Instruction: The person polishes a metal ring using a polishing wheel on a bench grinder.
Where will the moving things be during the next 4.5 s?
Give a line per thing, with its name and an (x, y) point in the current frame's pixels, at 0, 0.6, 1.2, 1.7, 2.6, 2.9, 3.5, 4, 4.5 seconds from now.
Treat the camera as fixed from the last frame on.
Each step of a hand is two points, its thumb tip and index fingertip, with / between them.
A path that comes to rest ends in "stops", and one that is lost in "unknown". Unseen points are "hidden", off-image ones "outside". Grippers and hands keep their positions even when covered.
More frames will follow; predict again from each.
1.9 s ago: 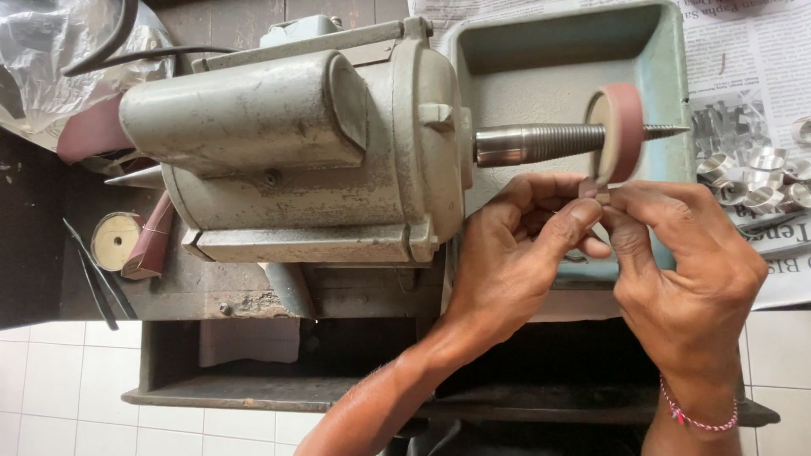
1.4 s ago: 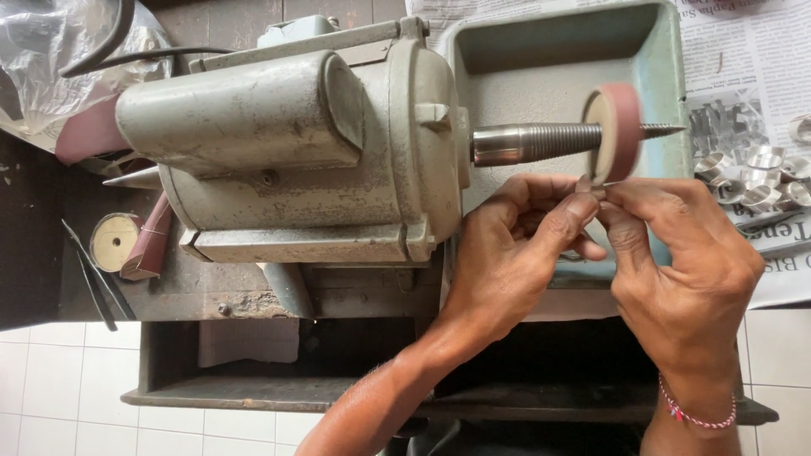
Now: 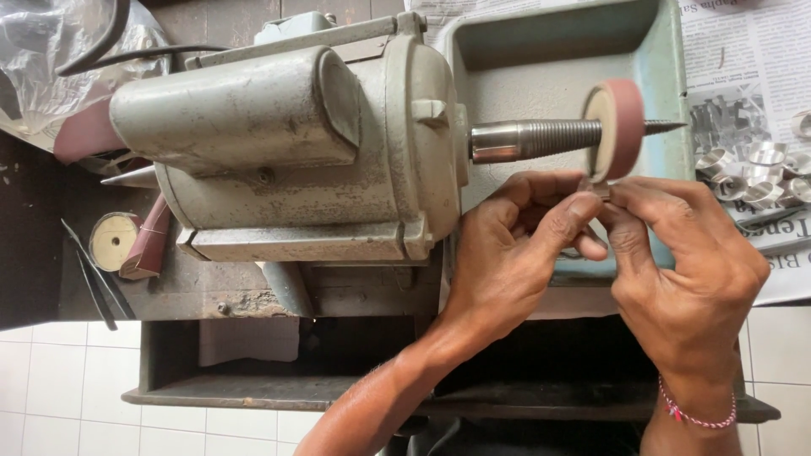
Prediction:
silver metal ring: (594, 189) (594, 186) (595, 203) (595, 196) (594, 206) (600, 223) (599, 212) (596, 197) (599, 194)
left hand: (590, 198)/(591, 183) (588, 194)/(589, 185) (590, 225)/(590, 194) (588, 211)/(590, 185) (599, 229)/(589, 202) (605, 253)/(595, 206) (602, 238)/(592, 203) (600, 213)/(593, 185) (603, 211)/(594, 192)
right hand: (624, 192)/(607, 190) (623, 191)/(607, 189) (626, 206)/(608, 210) (621, 200)/(603, 198) (611, 212)/(607, 211) (625, 217)/(611, 223) (622, 213)/(608, 216) (628, 201)/(605, 199) (625, 199)/(608, 201)

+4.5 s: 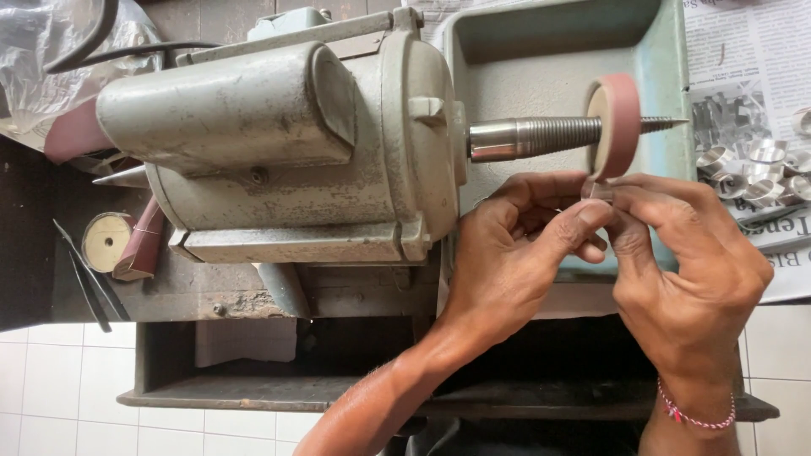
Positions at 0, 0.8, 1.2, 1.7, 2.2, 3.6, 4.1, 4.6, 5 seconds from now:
silver metal ring: (597, 191) (596, 187) (595, 188) (592, 186) (591, 185) (590, 187) (594, 206) (599, 210) (599, 196)
left hand: (601, 208)/(592, 189) (589, 199)/(591, 184) (590, 207)/(588, 181) (588, 200)/(583, 181) (586, 199)/(586, 184) (584, 202)/(578, 186) (608, 239)/(594, 198) (602, 234)/(598, 199) (606, 216)/(595, 193)
right hand: (623, 196)/(606, 198) (621, 193)/(614, 197) (619, 195)/(608, 200) (615, 192)/(608, 196) (614, 191)/(608, 198) (617, 191)/(607, 195) (615, 216)/(614, 213) (628, 214)/(620, 217) (620, 203)/(622, 209)

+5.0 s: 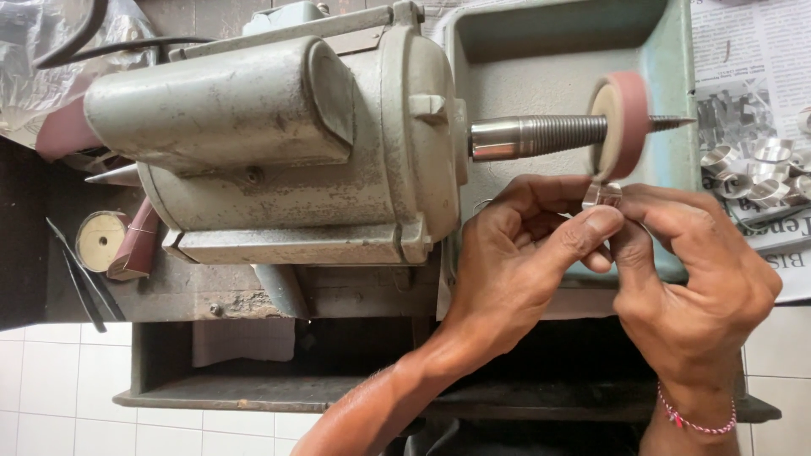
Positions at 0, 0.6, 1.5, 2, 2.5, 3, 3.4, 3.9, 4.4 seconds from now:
silver metal ring: (602, 196) (599, 192) (603, 189) (601, 190) (603, 204) (603, 199) (596, 195) (601, 219) (595, 217)
left hand: (609, 217)/(597, 194) (603, 207)/(591, 199) (598, 204)/(595, 193) (595, 200)/(588, 189) (598, 227)/(596, 192) (600, 219)/(597, 190) (594, 211)/(595, 190) (606, 248)/(601, 199) (601, 244)/(604, 202)
right hand: (623, 204)/(625, 209) (627, 199)/(619, 208) (622, 199)/(617, 197) (619, 199)/(617, 199) (631, 208)/(625, 215) (640, 205)/(624, 209) (630, 205)/(615, 206) (625, 222)/(617, 232) (649, 215)/(650, 206)

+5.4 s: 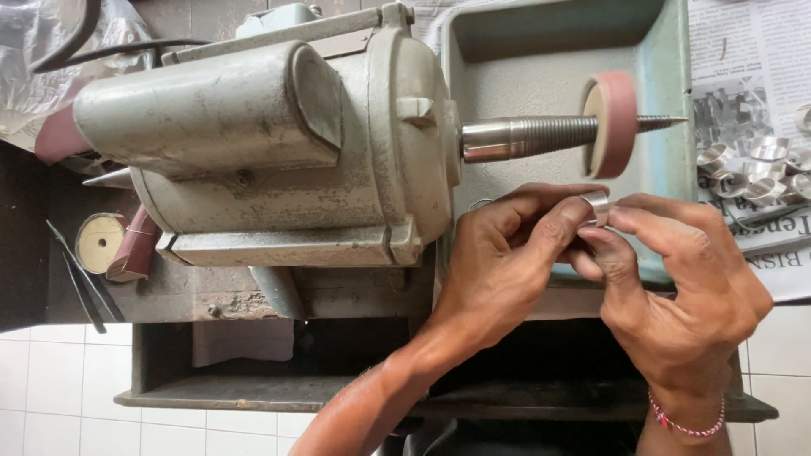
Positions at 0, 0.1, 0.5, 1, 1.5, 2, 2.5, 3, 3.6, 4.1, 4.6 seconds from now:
silver metal ring: (594, 208) (591, 202) (594, 195) (592, 192) (589, 188) (594, 203) (583, 202) (577, 193) (579, 193) (576, 188) (573, 188)
left hand: (583, 204)/(607, 194) (580, 200)/(604, 190) (578, 189)/(597, 197) (579, 183)/(594, 200) (573, 183)/(597, 202) (584, 218)/(585, 197) (570, 211)/(575, 191) (568, 204)/(567, 188) (574, 195)/(570, 192) (575, 190)/(563, 191) (573, 194)/(563, 188)
right hand: (602, 213)/(617, 220) (601, 206)/(607, 213) (603, 198)/(605, 204) (603, 197)/(602, 202) (598, 190)/(605, 199) (617, 214)/(619, 195) (602, 209)/(607, 203) (608, 204)/(602, 196) (609, 199)/(602, 194) (607, 199)/(597, 189) (601, 202)/(594, 192)

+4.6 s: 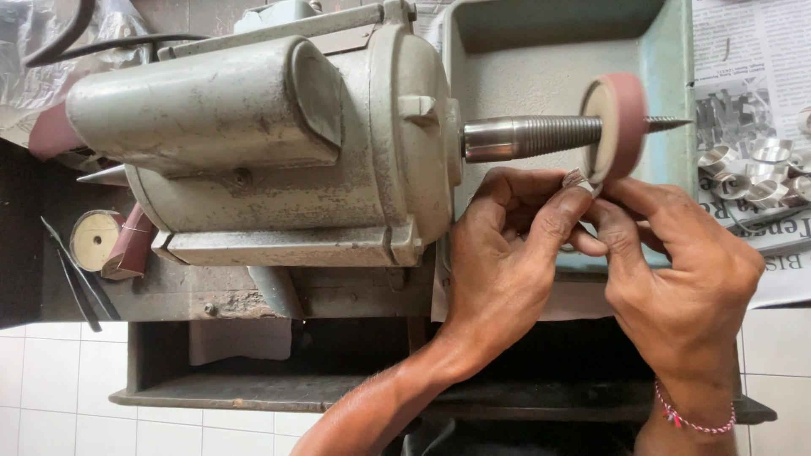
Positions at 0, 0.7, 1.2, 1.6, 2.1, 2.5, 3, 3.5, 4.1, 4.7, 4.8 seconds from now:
silver metal ring: (580, 184) (586, 189) (585, 209) (582, 196) (586, 191) (587, 187) (584, 185) (599, 200) (618, 257) (610, 243) (612, 244)
left hand: (581, 189)/(570, 183) (584, 197)/(576, 188) (578, 228)/(574, 203) (579, 205)/(573, 195) (581, 200)/(571, 188) (581, 193)/(573, 185) (582, 192)/(572, 187) (592, 211)/(591, 205) (596, 261)/(618, 228) (603, 274)/(611, 214) (601, 264)/(613, 213)
right hand: (608, 198)/(600, 187) (607, 202)/(611, 191) (612, 209)/(606, 210) (608, 206)/(607, 198) (611, 199)/(611, 194) (613, 194)/(606, 190) (611, 195)/(608, 191) (627, 211)/(623, 200) (633, 266)/(645, 262) (637, 256)/(635, 256) (635, 258)/(637, 254)

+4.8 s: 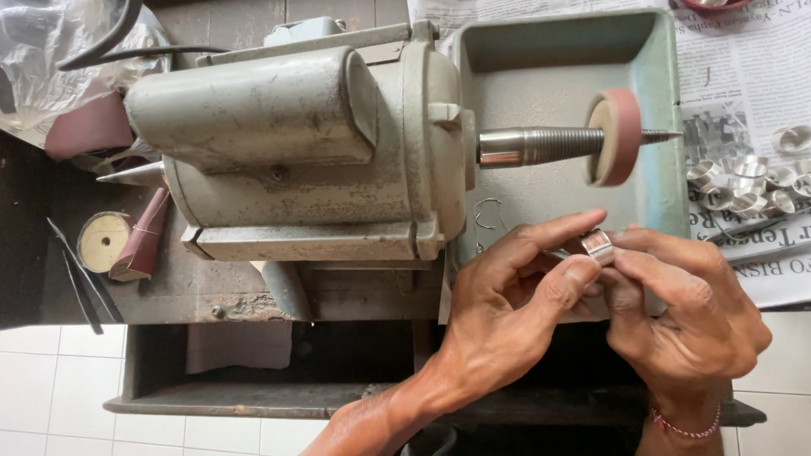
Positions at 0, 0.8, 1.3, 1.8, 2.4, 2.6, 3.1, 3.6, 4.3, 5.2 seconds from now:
silver metal ring: (597, 246) (589, 236) (589, 228) (587, 212) (580, 198) (578, 194) (580, 191) (576, 188) (583, 194) (579, 195)
left hand: (588, 263)/(597, 217) (578, 251)/(584, 218) (587, 248)/(575, 212) (578, 223)/(577, 205) (575, 210)/(571, 192) (576, 206)/(568, 189) (579, 198)/(573, 187) (577, 193)/(574, 187) (581, 205)/(571, 187) (574, 204)/(567, 190)
right hand: (618, 259)/(619, 256) (622, 255)/(635, 243) (606, 229)/(608, 217) (602, 221)/(605, 211) (599, 214)/(596, 202) (598, 209)/(600, 198) (597, 205)/(599, 193) (596, 201)/(599, 192) (601, 207)/(608, 195) (595, 213)/(593, 195)

